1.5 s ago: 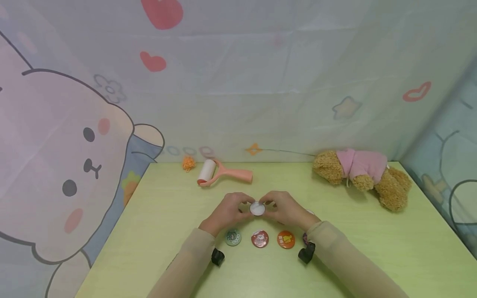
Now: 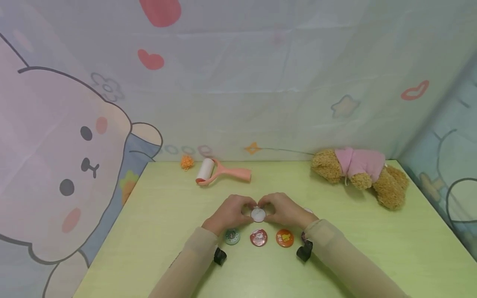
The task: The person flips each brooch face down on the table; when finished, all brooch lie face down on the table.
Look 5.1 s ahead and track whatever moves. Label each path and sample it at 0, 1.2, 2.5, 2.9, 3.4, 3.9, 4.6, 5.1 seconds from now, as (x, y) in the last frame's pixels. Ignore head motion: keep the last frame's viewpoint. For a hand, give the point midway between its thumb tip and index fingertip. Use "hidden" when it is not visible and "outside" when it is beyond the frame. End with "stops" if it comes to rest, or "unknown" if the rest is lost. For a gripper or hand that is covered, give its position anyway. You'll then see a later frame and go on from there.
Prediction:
left hand: (252, 209) (243, 202) (227, 209) stops
right hand: (257, 209) (254, 206) (235, 208) stops

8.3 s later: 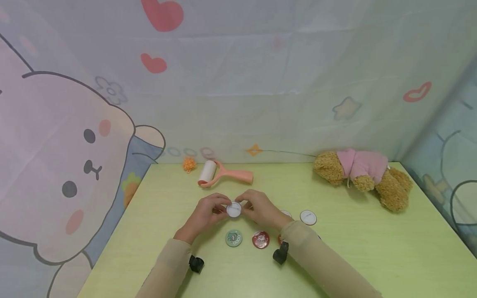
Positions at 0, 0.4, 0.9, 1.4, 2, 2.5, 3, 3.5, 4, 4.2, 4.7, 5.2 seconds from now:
left hand: (230, 207) (230, 208) (230, 208) (232, 208) (232, 211) (232, 212) (232, 212) (232, 211) (233, 211) (233, 211) (236, 206) (259, 213)
right hand: (236, 203) (235, 205) (235, 206) (236, 206) (236, 209) (237, 210) (237, 210) (247, 200) (263, 196) (270, 195) (290, 202) (300, 215)

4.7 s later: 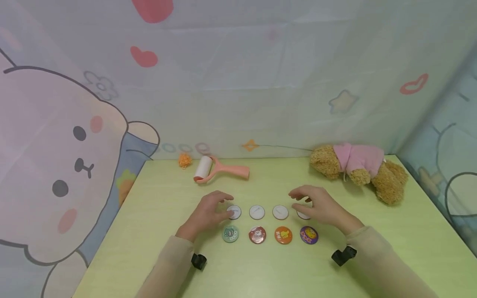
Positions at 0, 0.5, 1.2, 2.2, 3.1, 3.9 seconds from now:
left hand: (232, 203) (256, 209) (289, 228) (294, 234) (299, 231) (299, 232)
right hand: (286, 197) (296, 211) (305, 227) stops

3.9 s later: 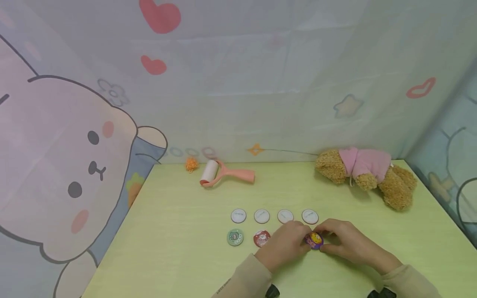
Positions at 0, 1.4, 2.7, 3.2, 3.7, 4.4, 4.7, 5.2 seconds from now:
left hand: (305, 236) (306, 233) (304, 228) (305, 224) (303, 226) (305, 230) stops
right hand: (309, 235) (312, 233) (312, 227) (313, 226) (312, 228) (312, 232) stops

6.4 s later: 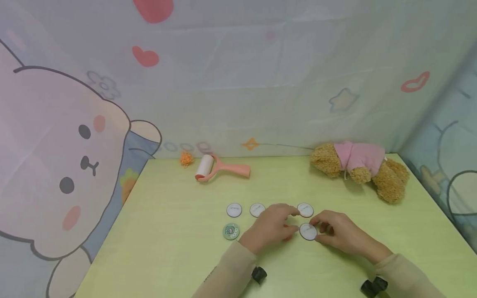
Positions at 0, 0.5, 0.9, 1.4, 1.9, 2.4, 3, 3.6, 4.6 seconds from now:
left hand: (293, 216) (276, 212) (273, 217) (275, 221) (278, 224) stops
right hand: (306, 227) (302, 221) (290, 223) (282, 226) stops

